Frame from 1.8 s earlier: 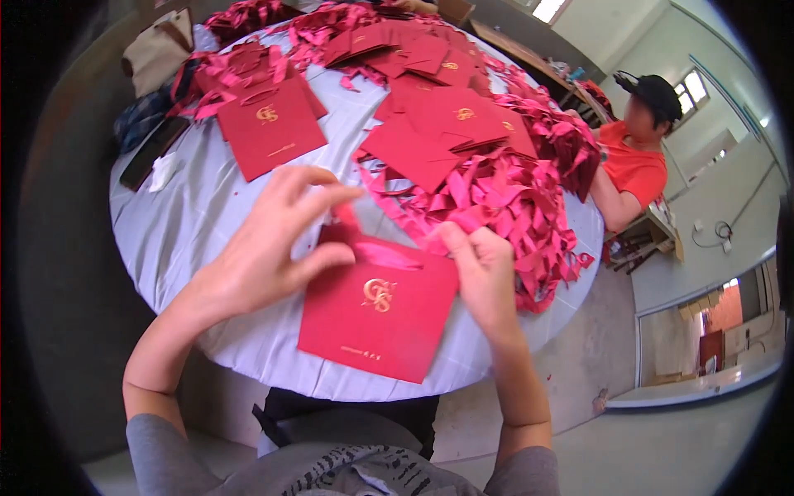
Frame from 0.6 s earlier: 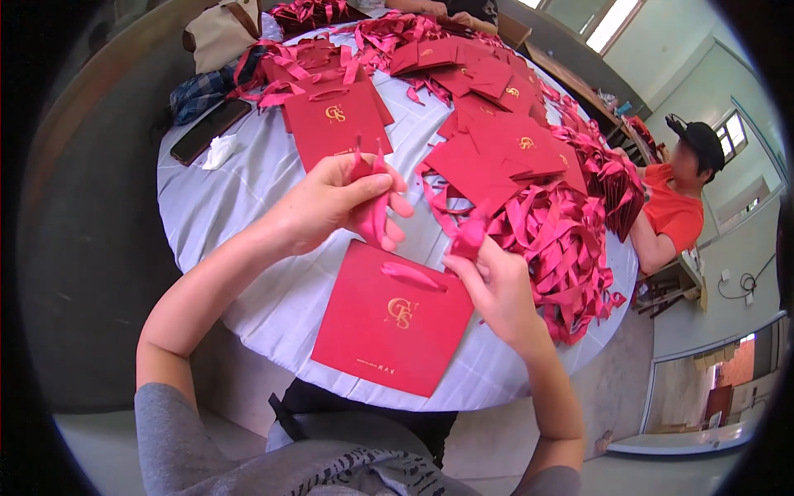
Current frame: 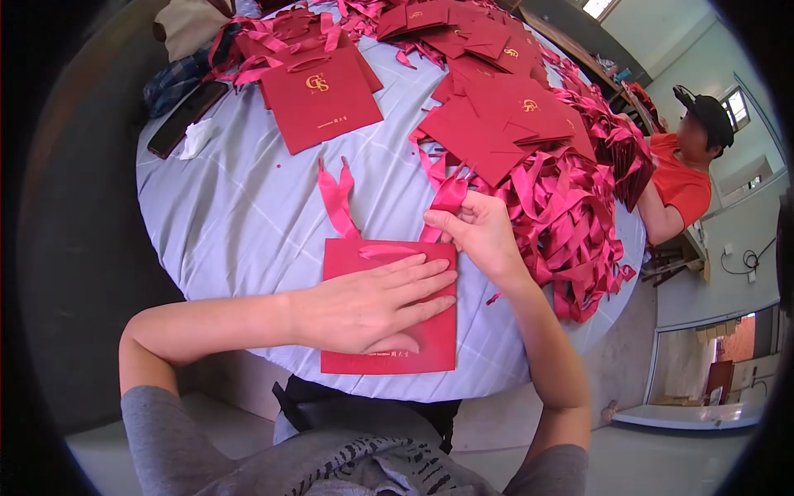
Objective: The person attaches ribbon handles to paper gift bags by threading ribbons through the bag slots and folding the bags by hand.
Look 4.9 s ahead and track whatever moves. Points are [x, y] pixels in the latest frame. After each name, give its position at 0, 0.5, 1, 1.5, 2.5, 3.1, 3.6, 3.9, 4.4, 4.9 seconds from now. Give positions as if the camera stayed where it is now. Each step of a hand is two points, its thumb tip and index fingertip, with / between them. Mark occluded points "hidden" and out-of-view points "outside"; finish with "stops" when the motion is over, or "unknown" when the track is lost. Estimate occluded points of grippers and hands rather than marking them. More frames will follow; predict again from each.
red paper gift bag with ribbon handles: [388, 306] [390, 307] [385, 308] [386, 303] [334, 92] stops
red paper gift bag: [469, 140] [469, 140] [469, 140] [469, 140] [469, 140] [469, 140] [468, 127] [461, 144] [439, 195] [426, 224]
left hand: [414, 348]/[448, 297] [414, 351]/[450, 293] [411, 347]/[443, 293] [413, 342]/[447, 292] [332, 29]/[330, 3] [444, 127]/[433, 93] [441, 128]/[436, 98] [433, 128]/[427, 115] [378, 160]/[369, 162] [381, 182]/[371, 186]
right hand: [426, 216]/[429, 214] [431, 209]/[437, 216] [439, 190]/[444, 219] [441, 178]/[450, 202] [459, 177]/[450, 207] [445, 190]/[445, 203] [475, 173]/[492, 155] [483, 173]/[506, 153] [505, 168]/[518, 150] [490, 176]/[490, 166]

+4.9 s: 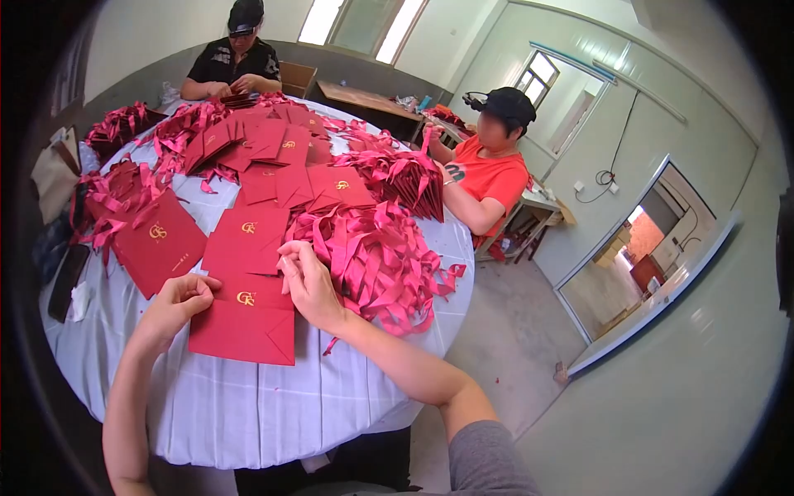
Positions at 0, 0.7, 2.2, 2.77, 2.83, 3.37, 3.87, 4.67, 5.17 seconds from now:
red paper gift bag: [244, 317] [209, 295] [206, 284] [213, 289] [219, 287] [233, 289] [221, 306] [239, 317] [239, 323]
left hand: [209, 299]/[204, 305] [171, 277]/[180, 278] [169, 273]/[174, 277] [182, 265]/[194, 262] [189, 260]/[202, 255] [204, 262]/[215, 260] [180, 285]/[193, 280] [188, 295]/[192, 301] [192, 296]/[192, 304]
right hand: [284, 260]/[282, 252] [278, 263]/[276, 241] [272, 269]/[271, 243] [285, 260]/[280, 235] [289, 257]/[283, 230] [303, 249]/[300, 226] [369, 317]/[355, 284] [304, 330]/[291, 298] [204, 378]/[179, 350]

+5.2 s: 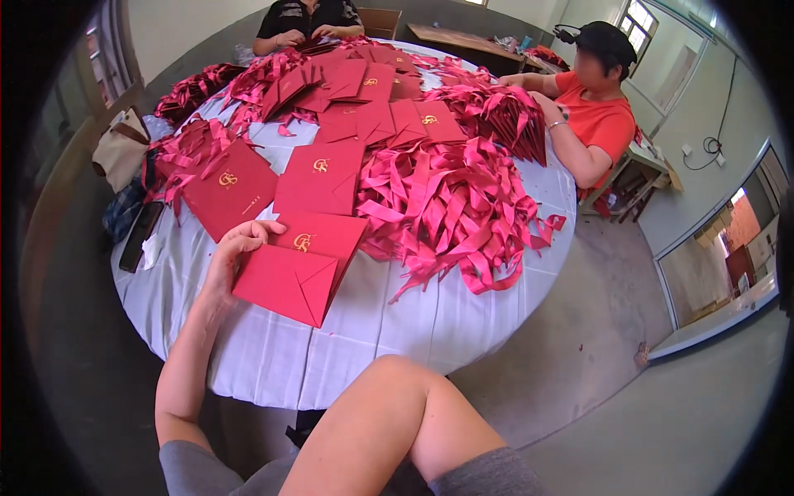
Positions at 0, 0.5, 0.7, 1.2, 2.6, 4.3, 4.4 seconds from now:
red paper gift bag: [299, 267] [299, 263] [297, 261] [294, 258] [303, 241] [287, 219] [289, 220]
left hand: [256, 240]/[257, 247] [257, 239]/[256, 247] [256, 239]/[258, 246] [254, 240]/[256, 245] [261, 245]/[262, 247] [238, 214]/[233, 211] [239, 211]/[234, 211]
right hand: [228, 328]/[202, 301] [203, 362]/[180, 341] [208, 366]/[187, 346] [210, 390]/[192, 371] [340, 179]/[342, 156] [407, 147]/[426, 150] [412, 151]/[435, 153]

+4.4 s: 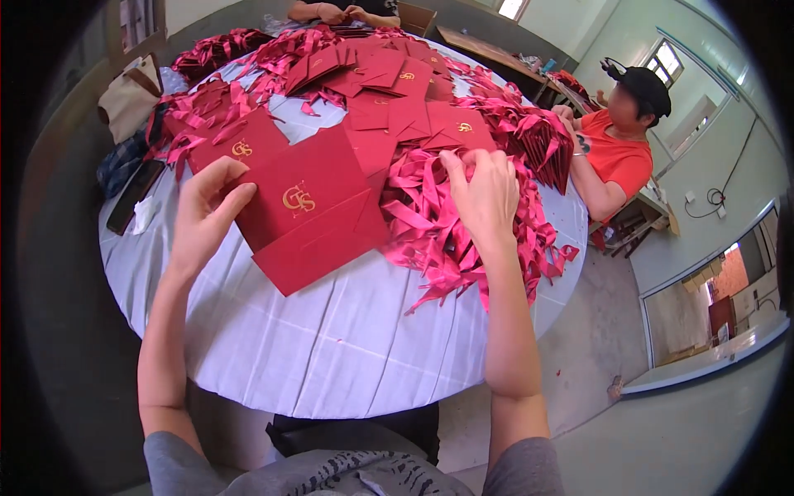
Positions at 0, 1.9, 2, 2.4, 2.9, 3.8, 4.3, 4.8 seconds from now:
red paper gift bag: [308, 208] [327, 313] [329, 313] [338, 302] [357, 328] [358, 301] stops
pink satin ribbon: hidden [307, 265] [308, 265] [318, 267] [387, 274] [430, 307] [438, 329] [345, 316]
left hand: [252, 188]/[247, 187] [300, 235]/[311, 249] [301, 237]/[312, 251] [307, 233]/[319, 253] [298, 244]/[319, 246] [278, 290]/[289, 274] [269, 309]/[280, 292] [276, 311]/[291, 291]
right hand: [447, 158]/[468, 164] [331, 271]/[314, 248] [336, 266]/[320, 243] [334, 234]/[323, 213] [279, 244]/[292, 235] [392, 307]/[390, 296] [332, 308]/[340, 302] [333, 306]/[339, 295]

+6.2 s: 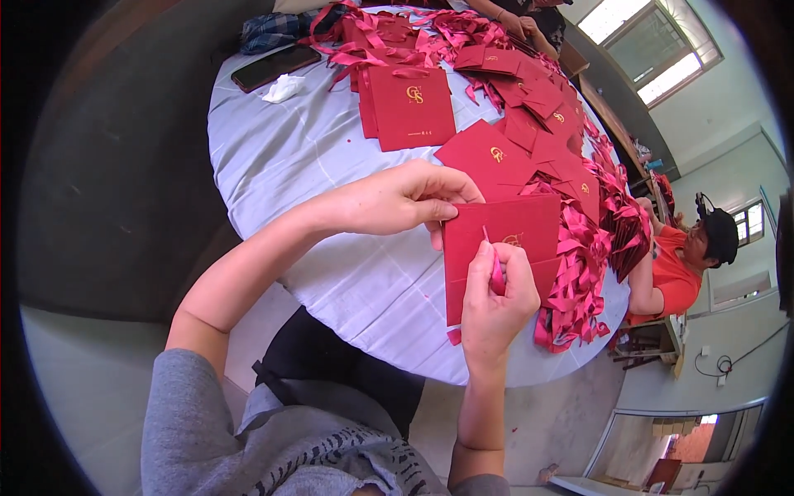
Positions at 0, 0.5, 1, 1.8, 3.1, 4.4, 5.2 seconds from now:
red paper gift bag: [499, 258] [498, 263] [492, 261] [478, 263] [515, 267] [482, 224] [484, 228]
pink satin ribbon: [498, 275] [499, 276] [494, 278] [463, 326] [491, 223] [491, 279] [508, 293]
left hand: [455, 214]/[479, 213] [458, 222]/[479, 223] [471, 238]/[480, 222] [469, 252]/[497, 237] [464, 261]/[499, 251] [451, 198]/[468, 184] [493, 200]/[503, 187]
right hand: [480, 248]/[487, 254] [483, 250]/[488, 258] [482, 253]/[488, 263] [491, 252]/[513, 238] [514, 141]/[511, 154] [508, 335]/[503, 319] [581, 328]/[558, 323]

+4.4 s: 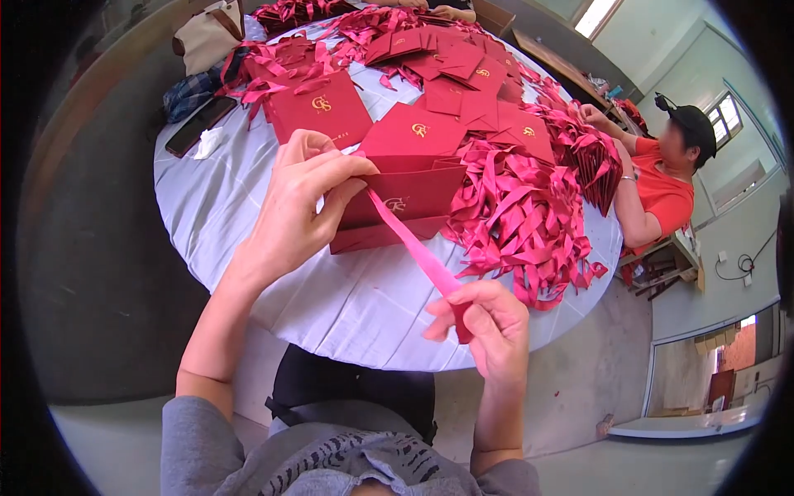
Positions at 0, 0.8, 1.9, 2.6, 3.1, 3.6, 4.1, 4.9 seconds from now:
red paper gift bag: [397, 205] [406, 208] [406, 220] [404, 214] [391, 221] [391, 214] [406, 225] [414, 239]
pink satin ribbon: [422, 257] [431, 266] [422, 279] [445, 260] [440, 278] [425, 274] [458, 158] [470, 209]
left hand: [357, 190]/[367, 170] [405, 177]/[411, 160] [410, 197]/[420, 180] [420, 213]/[440, 182] [416, 234]/[430, 200] [410, 230]/[426, 215] [417, 243]/[425, 225] [404, 223]/[412, 213]
right hand: [460, 309]/[449, 294] [529, 280]/[501, 281] [438, 210]/[425, 235] [452, 210]/[469, 185] [441, 216]/[446, 214] [436, 181]/[431, 188] [502, 104]/[460, 107] [427, 197]/[427, 185]

